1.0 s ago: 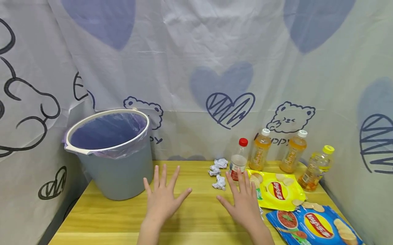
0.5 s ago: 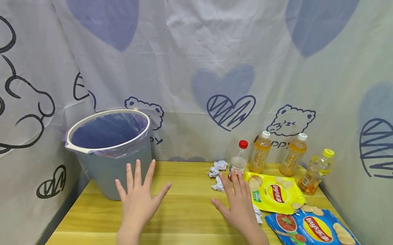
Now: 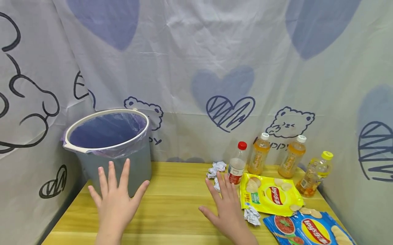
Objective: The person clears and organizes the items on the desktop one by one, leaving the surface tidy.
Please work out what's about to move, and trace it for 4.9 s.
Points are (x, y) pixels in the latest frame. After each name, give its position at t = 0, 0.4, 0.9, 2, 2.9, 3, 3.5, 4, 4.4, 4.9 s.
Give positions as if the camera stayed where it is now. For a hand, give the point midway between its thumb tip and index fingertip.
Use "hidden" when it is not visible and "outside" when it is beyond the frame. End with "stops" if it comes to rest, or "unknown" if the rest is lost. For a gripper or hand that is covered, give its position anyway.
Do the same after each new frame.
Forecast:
gray trash bin with purple liner: (113, 154) (113, 154) (113, 154) (113, 154) (113, 154) (111, 154) (112, 154) (113, 153) (119, 155) (123, 158)
right hand: (201, 190) (188, 193) unknown

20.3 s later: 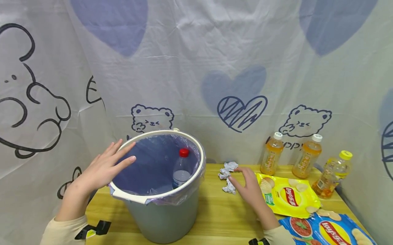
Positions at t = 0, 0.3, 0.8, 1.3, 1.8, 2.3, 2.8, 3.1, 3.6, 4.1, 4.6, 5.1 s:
crumpled white paper ball: (266, 217) (266, 217) (266, 217) (266, 217) (264, 218) (263, 219) (261, 221) (260, 220) (254, 213) (246, 201) (235, 187) (229, 172)
right hand: (229, 172) (235, 181) (245, 195) (256, 207) (256, 213) (256, 216) (253, 216) (252, 215) (248, 208) (241, 196) (230, 183) (227, 169)

